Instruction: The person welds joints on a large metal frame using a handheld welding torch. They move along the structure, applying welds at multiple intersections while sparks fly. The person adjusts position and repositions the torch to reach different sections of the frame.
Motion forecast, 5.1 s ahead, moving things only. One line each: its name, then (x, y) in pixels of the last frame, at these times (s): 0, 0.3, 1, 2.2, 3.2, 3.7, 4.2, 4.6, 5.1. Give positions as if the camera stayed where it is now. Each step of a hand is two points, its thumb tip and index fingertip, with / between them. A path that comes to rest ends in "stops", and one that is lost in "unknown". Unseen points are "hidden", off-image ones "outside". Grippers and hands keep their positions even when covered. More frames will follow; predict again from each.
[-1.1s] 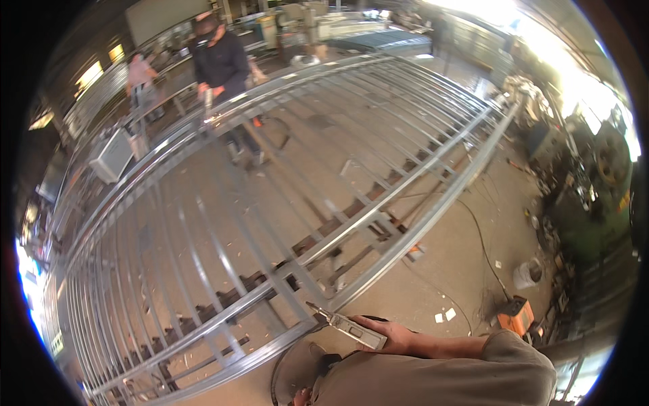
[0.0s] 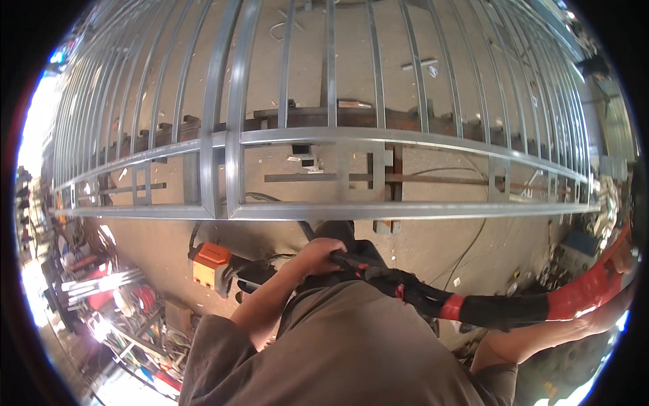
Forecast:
white welding torch with red-taped handle: (619, 259) hidden (445, 15) (594, 65) hidden hidden hidden hidden hidden
black welding cable with red tape bands: (431, 299) (465, 261) (464, 226) (539, 222) (554, 262) (583, 248) (573, 271) (572, 283) (597, 221)
orange wire feeder with spool: (215, 267) (215, 267) (215, 267) (215, 267) (371, 303) (374, 306) (318, 283) stops
left hand: (342, 269)/(344, 255) (341, 257)/(334, 251) (385, 251)/(379, 247) (473, 259)/(469, 257) (574, 282)/(575, 270) (562, 264)/(564, 246) (462, 290)/(447, 285) (448, 286)/(434, 281) (344, 224)/(328, 233)

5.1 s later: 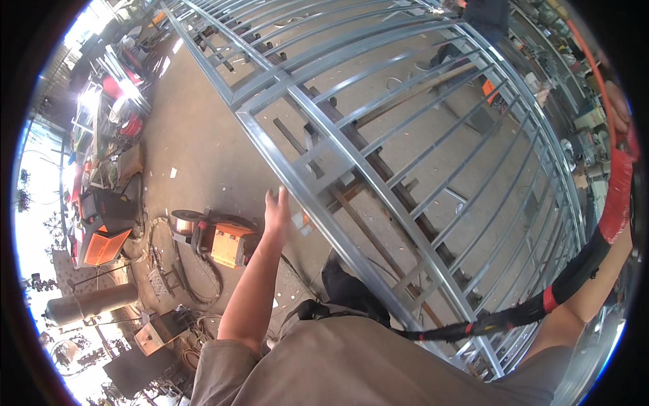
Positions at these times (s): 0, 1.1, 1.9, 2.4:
black welding cable with red tape bands: (487, 325) (409, 176) stops
left hand: (283, 188)/(269, 191) (272, 178)/(271, 188) stops

